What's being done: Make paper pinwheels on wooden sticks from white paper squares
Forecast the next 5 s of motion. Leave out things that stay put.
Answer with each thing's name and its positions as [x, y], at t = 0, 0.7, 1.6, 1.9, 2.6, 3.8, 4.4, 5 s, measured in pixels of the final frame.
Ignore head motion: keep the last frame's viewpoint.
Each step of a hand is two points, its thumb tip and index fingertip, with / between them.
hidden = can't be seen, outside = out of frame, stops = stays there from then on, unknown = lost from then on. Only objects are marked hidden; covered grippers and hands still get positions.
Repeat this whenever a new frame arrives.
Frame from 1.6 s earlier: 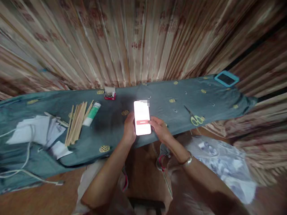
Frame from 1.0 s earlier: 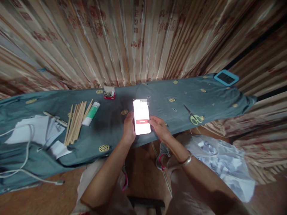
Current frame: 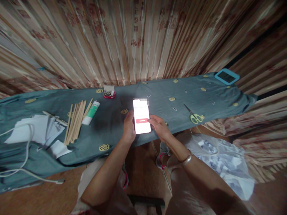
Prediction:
smartphone: [142, 116] [140, 109] hidden hidden [209, 97] [210, 100] stops
white paper square: [39, 128] [39, 128] [39, 128] [39, 128] [39, 128] [39, 128] [35, 125] [33, 127]
left hand: [135, 111]/[136, 112] [133, 105]/[136, 106] [146, 107]/[146, 106] [151, 112]/[149, 111] [148, 114]/[146, 114] unknown
right hand: [146, 120]/[144, 119] [138, 125]/[150, 109] unknown

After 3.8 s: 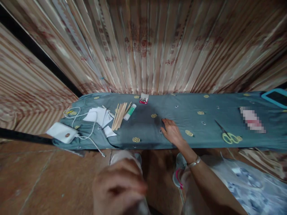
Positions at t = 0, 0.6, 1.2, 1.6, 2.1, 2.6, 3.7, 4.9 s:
white paper square: [100, 115] [98, 112] [97, 113] [98, 114] [166, 124] [168, 125] [168, 133] [165, 128]
right hand: [162, 127]/[162, 119] [161, 126]/[161, 120] [161, 126]/[161, 122] [162, 127]/[161, 122] [177, 122]/[174, 117] [170, 132]/[169, 134] [178, 141]/[172, 131] [171, 128]/[171, 130]

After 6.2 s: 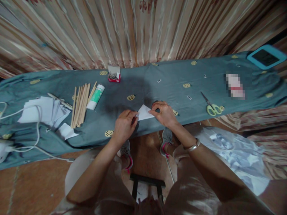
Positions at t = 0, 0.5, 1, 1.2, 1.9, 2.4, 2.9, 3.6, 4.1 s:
white paper square: [144, 113] [144, 112] [147, 113] [146, 113] [145, 114] [149, 108] [160, 102] [157, 113] [153, 118]
left hand: [137, 117]/[139, 114] [149, 131]/[149, 118] [143, 132]/[145, 120] [137, 133]/[139, 121] [133, 133]/[134, 122] [148, 122]/[157, 111] [158, 114]/[166, 107] [152, 119]/[157, 118] [147, 124]/[150, 122]
right hand: [150, 111]/[151, 113] [149, 111]/[151, 112] [152, 114]/[153, 109] [159, 113]/[159, 109] [153, 114]/[153, 113] [156, 116]/[154, 117] [167, 112]/[161, 111] [167, 118]/[158, 112] [161, 122]/[155, 121]

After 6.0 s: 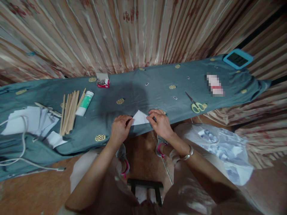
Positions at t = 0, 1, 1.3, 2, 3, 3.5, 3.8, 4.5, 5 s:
white paper square: [140, 118] [140, 116] [140, 116] [141, 116] [140, 119] [140, 120] [139, 120] [129, 110] [127, 112]
left hand: [133, 119]/[133, 120] [144, 129]/[145, 118] [144, 130]/[145, 119] [145, 132]/[144, 119] [128, 138]/[128, 125] [128, 138]/[127, 125] [128, 137]/[126, 123] [120, 105]/[123, 106] [122, 106]/[122, 105]
right hand: [147, 117]/[148, 121] [147, 116]/[148, 119] [147, 115]/[148, 119] [145, 120]/[147, 118] [154, 119]/[153, 119] [149, 122]/[151, 121] [149, 120]/[150, 121] [139, 112]/[139, 113] [132, 112]/[135, 112]

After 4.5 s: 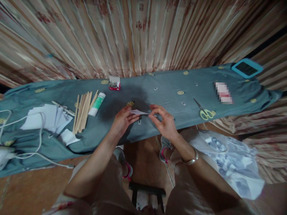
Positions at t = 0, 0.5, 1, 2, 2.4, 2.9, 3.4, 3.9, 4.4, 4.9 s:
white paper square: [140, 113] [138, 114] [149, 116] [127, 107] [132, 110] [129, 104] [115, 99] [139, 108] [133, 101] [126, 99]
green-handled scissors: [203, 111] [203, 111] [203, 111] [200, 110] [184, 108] [156, 110] [140, 112] [158, 103] [154, 106] [140, 129]
left hand: [132, 107]/[133, 108] [134, 108]/[132, 108] [144, 116]/[141, 112] [123, 106]/[121, 109] [129, 110]/[126, 108] [125, 104]/[123, 104] [111, 100]/[110, 100] [135, 106]/[132, 107] [131, 101]/[128, 101] [124, 98]/[122, 100]
right hand: [150, 116]/[150, 116] [144, 115]/[146, 115] [155, 114]/[154, 116] [202, 113]/[204, 111] [185, 113]/[186, 107] [158, 114]/[158, 110] [138, 112]/[137, 111] [150, 105]/[152, 101] [150, 104]/[147, 109] [137, 133]/[132, 130]

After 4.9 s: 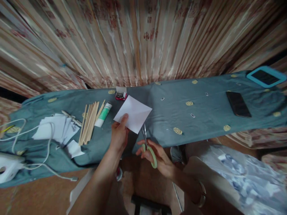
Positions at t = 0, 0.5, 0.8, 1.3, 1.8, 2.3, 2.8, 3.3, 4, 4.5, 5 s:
left hand: [131, 113]/[129, 113] [127, 113]/[127, 115] [128, 113]/[129, 116] [128, 114]/[129, 116] [128, 114]/[129, 116] [128, 114]/[129, 116] [130, 115]/[130, 117] [131, 116]/[131, 118] [132, 117]/[133, 119] stops
right hand: [144, 152]/[138, 145] [139, 157]/[136, 148] [138, 155]/[137, 147] [138, 153]/[136, 147] [138, 153]/[137, 147] [138, 154]/[137, 148] [138, 152]/[137, 147] stops

